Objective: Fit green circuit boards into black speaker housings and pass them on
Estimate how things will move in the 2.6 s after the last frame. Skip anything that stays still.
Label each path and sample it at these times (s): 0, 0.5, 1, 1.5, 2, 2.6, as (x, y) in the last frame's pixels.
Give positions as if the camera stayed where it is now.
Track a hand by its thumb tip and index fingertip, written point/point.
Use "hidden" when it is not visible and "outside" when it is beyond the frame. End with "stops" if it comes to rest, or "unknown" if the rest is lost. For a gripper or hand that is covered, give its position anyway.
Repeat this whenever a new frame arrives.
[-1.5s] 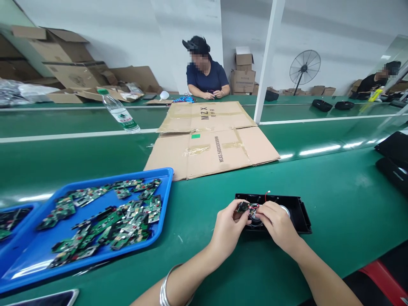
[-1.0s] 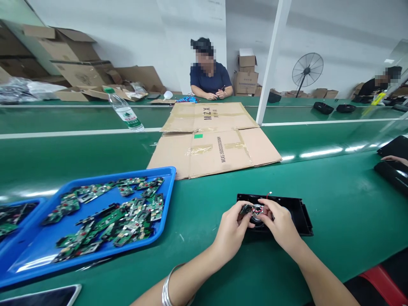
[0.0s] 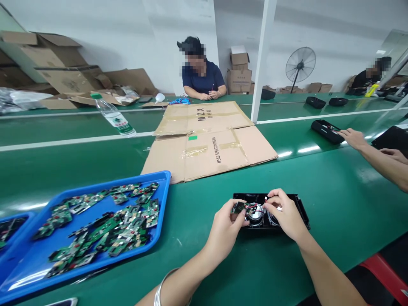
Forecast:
small green circuit board: (240, 208) (249, 207) (250, 207) (247, 204) (246, 206) (254, 212)
left hand: (248, 210)/(248, 206) (255, 206)/(253, 200) (257, 209)/(251, 211) (254, 206)/(250, 206) (253, 208)/(253, 208) (253, 214)/(258, 211)
right hand: (266, 203)/(264, 201) (263, 211)/(257, 216) (261, 210)/(260, 216) (260, 210)/(258, 216) (258, 211)/(258, 210) (260, 211)/(255, 209)

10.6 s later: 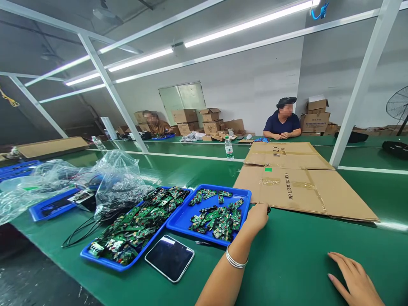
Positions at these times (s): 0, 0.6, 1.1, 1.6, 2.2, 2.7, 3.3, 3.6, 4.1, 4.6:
small green circuit board: (268, 210) (271, 216) (273, 217) (268, 223) (268, 226) hidden hidden hidden hidden hidden
left hand: (270, 215)/(267, 210) (271, 220)/(268, 214) (272, 217)/(269, 211) (272, 214)/(271, 208) (274, 216)/(272, 209) (273, 220)/(270, 213) (269, 222)/(269, 200) (272, 217)/(270, 207) stops

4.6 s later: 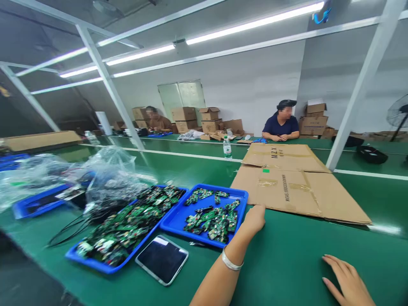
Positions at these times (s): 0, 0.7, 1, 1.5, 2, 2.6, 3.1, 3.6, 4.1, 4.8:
left hand: (265, 218)/(263, 211) (260, 216)/(264, 206) (262, 224)/(266, 212) (264, 226)/(267, 215) (265, 231)/(268, 216) (264, 233)/(271, 218) (263, 227)/(268, 218) (263, 227)/(268, 219) (264, 229)/(268, 220) (262, 221)/(263, 212)

